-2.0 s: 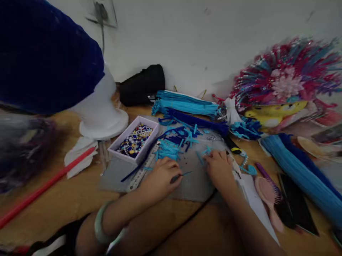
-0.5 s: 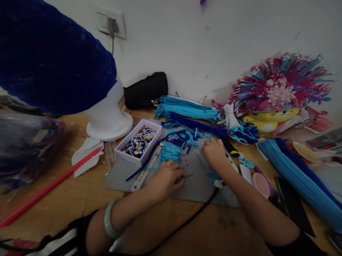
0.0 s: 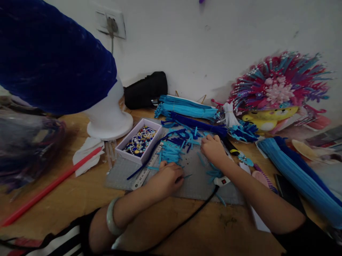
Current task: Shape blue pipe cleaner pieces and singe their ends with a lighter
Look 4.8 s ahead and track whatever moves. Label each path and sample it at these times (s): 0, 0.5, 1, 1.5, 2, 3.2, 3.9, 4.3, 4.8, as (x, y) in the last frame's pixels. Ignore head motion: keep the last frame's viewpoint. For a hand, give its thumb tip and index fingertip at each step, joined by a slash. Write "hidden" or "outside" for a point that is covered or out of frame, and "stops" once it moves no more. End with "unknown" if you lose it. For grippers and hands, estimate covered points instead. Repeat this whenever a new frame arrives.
right hand: (202, 147)/(203, 152) (202, 145)/(204, 151) (202, 145)/(204, 149) (202, 145)/(204, 149) (201, 145)/(203, 147) (202, 148)/(204, 150) (202, 146)/(204, 148) (204, 148)/(201, 149) (210, 141)/(208, 145)

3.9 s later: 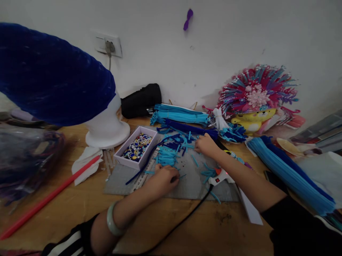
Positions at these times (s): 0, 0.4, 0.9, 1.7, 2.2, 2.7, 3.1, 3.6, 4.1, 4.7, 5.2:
right hand: (195, 149)/(198, 150) (197, 151)/(196, 151) (203, 143)/(201, 147) (197, 152)/(192, 150) (198, 151)/(191, 152) (194, 150)/(190, 152) (195, 150)/(190, 151) (194, 152)/(191, 152) (194, 151)/(190, 152) (190, 151)/(188, 152) (191, 150)/(188, 152)

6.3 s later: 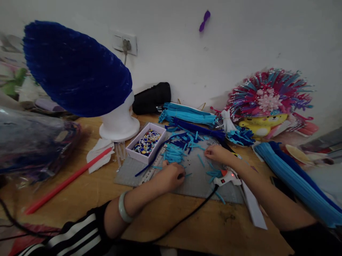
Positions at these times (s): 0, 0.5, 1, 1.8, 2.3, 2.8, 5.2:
left hand: (180, 178)/(181, 182) (180, 177)/(181, 181) (180, 177)/(182, 181) (180, 177)/(182, 181) (180, 177)/(181, 181) (181, 177)/(181, 181) outside
right hand: (206, 155)/(205, 157) (203, 158)/(206, 162) (204, 159)/(207, 161) (209, 155)/(209, 162) (203, 152)/(201, 155) (203, 153)/(201, 155) (192, 160)/(192, 163)

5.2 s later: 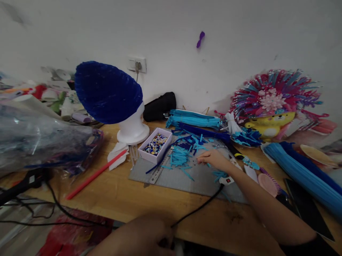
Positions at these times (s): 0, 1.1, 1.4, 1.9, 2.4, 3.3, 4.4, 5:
purple lighter: (265, 172) (265, 172) (265, 172) (265, 172) (265, 172) (265, 172) (265, 172) (279, 166)
left hand: (171, 255)/outside (170, 220)/(166, 225) (139, 172)/(138, 173) (152, 173)/(149, 177) (186, 155)/(184, 163) (195, 172)/(195, 174) (189, 160)/(186, 165) (185, 158)/(184, 163)
right hand: (196, 160)/(197, 163) (133, 176)/(131, 184) (134, 173)/(136, 173) (146, 174)/(148, 178) (190, 189)/(185, 188) (196, 173)/(193, 175) (275, 173)/(274, 169) unknown

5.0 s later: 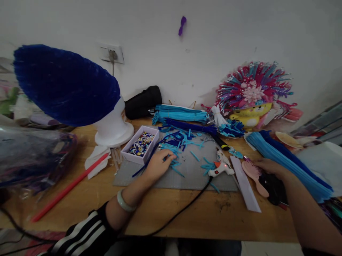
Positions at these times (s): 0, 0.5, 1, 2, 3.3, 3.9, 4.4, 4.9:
purple lighter: (259, 153) (272, 147) (205, 152) (195, 159) (193, 160) (202, 155) (195, 160) (197, 162)
short light blue pipe cleaner piece: hidden hidden (177, 151) (182, 161) (181, 161) (185, 160) (177, 156) (183, 154)
left hand: (174, 155)/(173, 160) (174, 170)/(176, 170) (178, 154)/(175, 158) (186, 163)/(177, 162) (182, 157)/(178, 160) (182, 159)/(178, 163) (178, 151)/(173, 159) (180, 154)/(174, 161)

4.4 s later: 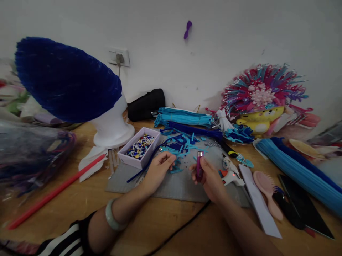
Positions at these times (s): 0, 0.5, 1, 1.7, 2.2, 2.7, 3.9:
short light blue pipe cleaner piece: (178, 160) (185, 158) (186, 160) (186, 162) (187, 163) (187, 164) hidden
left hand: (180, 155)/(173, 164) (182, 158)/(174, 167) (182, 159)/(175, 168) (181, 163)/(176, 169) (181, 164)/(177, 169) (182, 163)/(176, 170) (161, 157)/(163, 159)
right hand: (200, 157)/(196, 164) (203, 152)/(199, 173) (198, 153)/(197, 175) (195, 157)/(196, 175) (194, 157)/(196, 176) (204, 153)/(200, 175) (203, 169)/(202, 172)

